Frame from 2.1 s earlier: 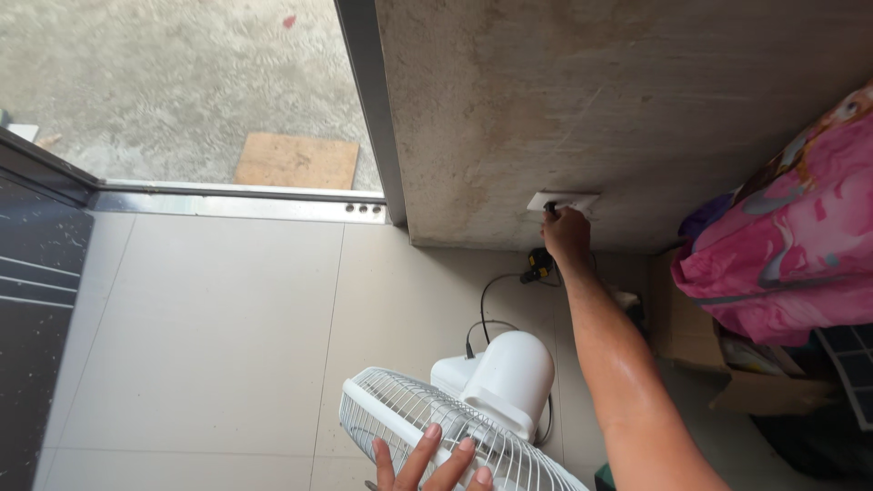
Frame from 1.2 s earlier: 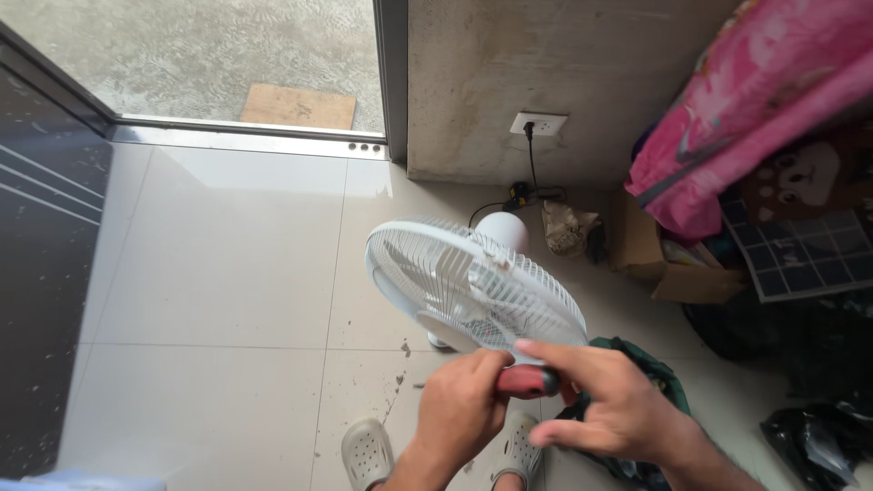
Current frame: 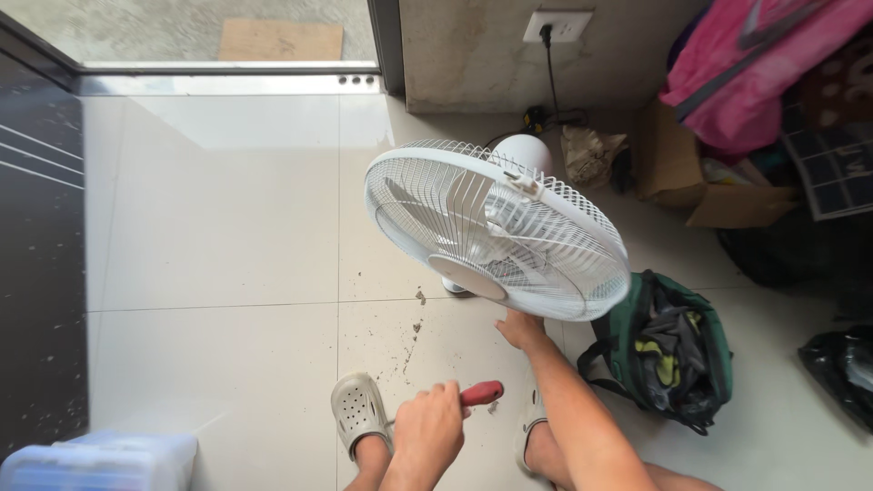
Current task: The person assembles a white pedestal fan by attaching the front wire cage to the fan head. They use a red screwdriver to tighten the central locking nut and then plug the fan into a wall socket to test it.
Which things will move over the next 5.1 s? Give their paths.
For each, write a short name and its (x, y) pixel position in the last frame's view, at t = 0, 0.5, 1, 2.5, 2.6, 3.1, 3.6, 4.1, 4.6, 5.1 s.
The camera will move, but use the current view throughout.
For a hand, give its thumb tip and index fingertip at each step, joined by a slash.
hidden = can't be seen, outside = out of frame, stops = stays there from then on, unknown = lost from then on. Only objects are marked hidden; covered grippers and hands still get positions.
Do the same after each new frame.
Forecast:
red-handled screwdriver: (464, 400) (459, 365) (469, 375) (478, 371) (477, 370) (480, 366) (472, 358) stops
left hand: (467, 406)/(449, 403) (464, 377)/(448, 370) (477, 389)/(462, 385) (485, 384)/(468, 382) (484, 383)/(467, 381) (487, 379)/(471, 380) (472, 370)/(462, 362) (458, 366)/(450, 359) (463, 369)/(453, 361) (466, 369)/(456, 362)
right hand: (493, 322)/(505, 290) (488, 298)/(507, 271) (487, 303)/(504, 284) (478, 297)/(488, 281) (477, 298)/(489, 281) (471, 298)/(492, 281) (469, 302)/(490, 281) (470, 303)/(489, 281) (470, 303)/(490, 287) (470, 301)/(489, 288)

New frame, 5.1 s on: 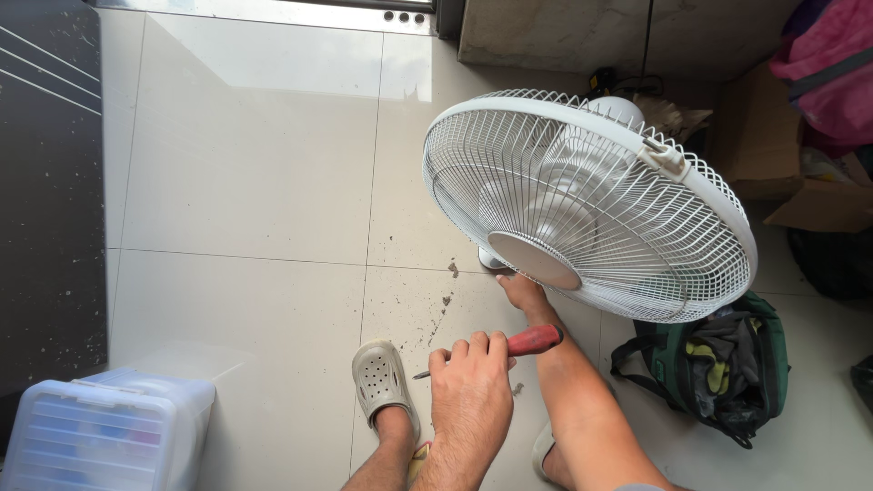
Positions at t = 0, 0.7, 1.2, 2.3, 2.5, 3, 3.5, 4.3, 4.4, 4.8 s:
white electric fan: (587, 206) (587, 206) (587, 206) (587, 206) (587, 206) (587, 206) (593, 210) (583, 186) stops
red-handled screwdriver: (509, 348) (509, 347) (510, 345) (524, 342) (526, 345) (543, 415) (483, 450) (609, 386) (617, 378) (629, 351)
left hand: (508, 360)/(496, 350) (506, 361)/(494, 349) (502, 358)/(494, 343) (494, 359)/(503, 334) (489, 355)/(496, 339) (489, 348)/(482, 335) (480, 333)/(458, 326) (545, 314)/(564, 252) (554, 308)/(571, 246) (546, 294)/(576, 232)
right hand: (495, 275)/(516, 263) (518, 262)/(527, 246) (519, 263)/(525, 253) (513, 257)/(533, 240) (503, 280)/(517, 267) (610, 323)/(623, 330) (721, 242)/(811, 188) (696, 205)/(789, 192) (691, 208)/(784, 192) (686, 236)/(778, 206)

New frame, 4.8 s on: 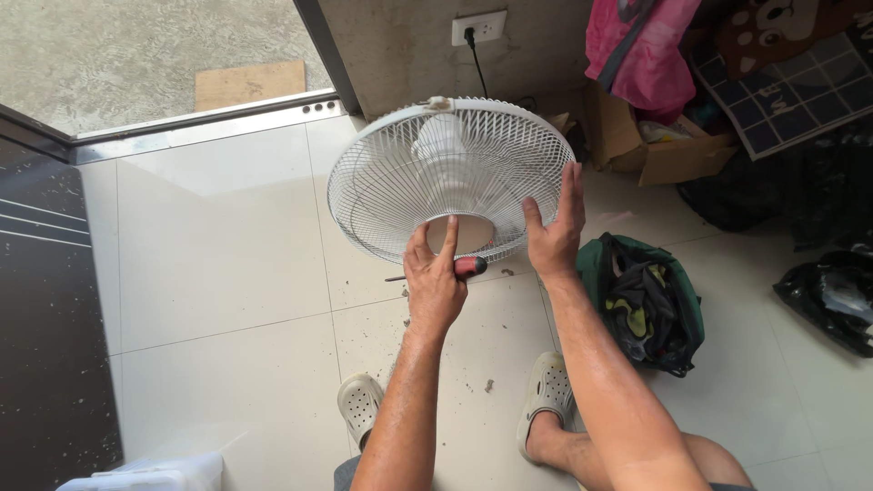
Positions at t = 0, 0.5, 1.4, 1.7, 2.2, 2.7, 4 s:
red-handled screwdriver: (454, 269) (453, 273) (452, 358) (582, 312) (645, 294) (647, 316) (647, 316)
left hand: (455, 271)/(453, 218) (455, 270)/(446, 220) (440, 356)/(433, 338) (454, 336)/(442, 316) (462, 304)/(453, 295) (461, 306)/(452, 303) (443, 288)/(428, 273)
right hand: (524, 198)/(569, 162) (520, 243)/(568, 220) (470, 332)/(464, 336) (591, 306)/(582, 308) (654, 293)/(659, 308) (492, 297)/(493, 289) (469, 276)/(480, 260)

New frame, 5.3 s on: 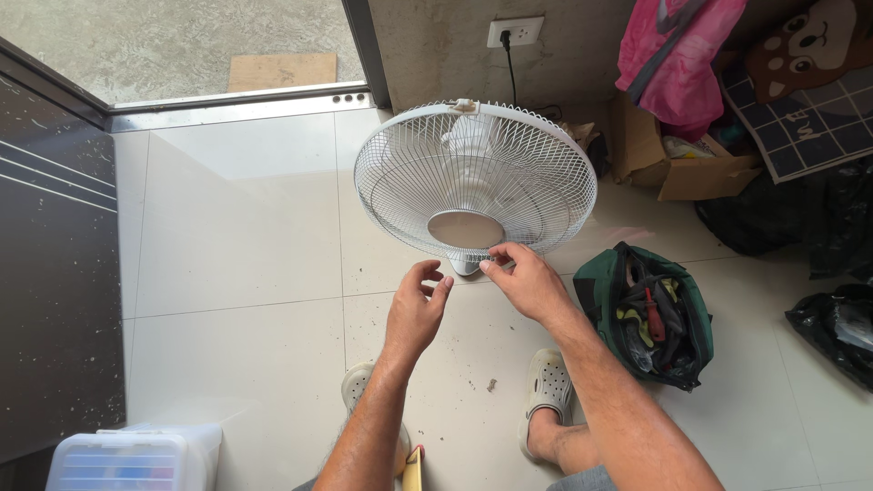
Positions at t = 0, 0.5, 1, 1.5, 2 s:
left hand: (448, 281)/(436, 266) (448, 281)/(435, 266) (445, 280)/(434, 266) (442, 279)/(430, 264) (427, 276)/(414, 262)

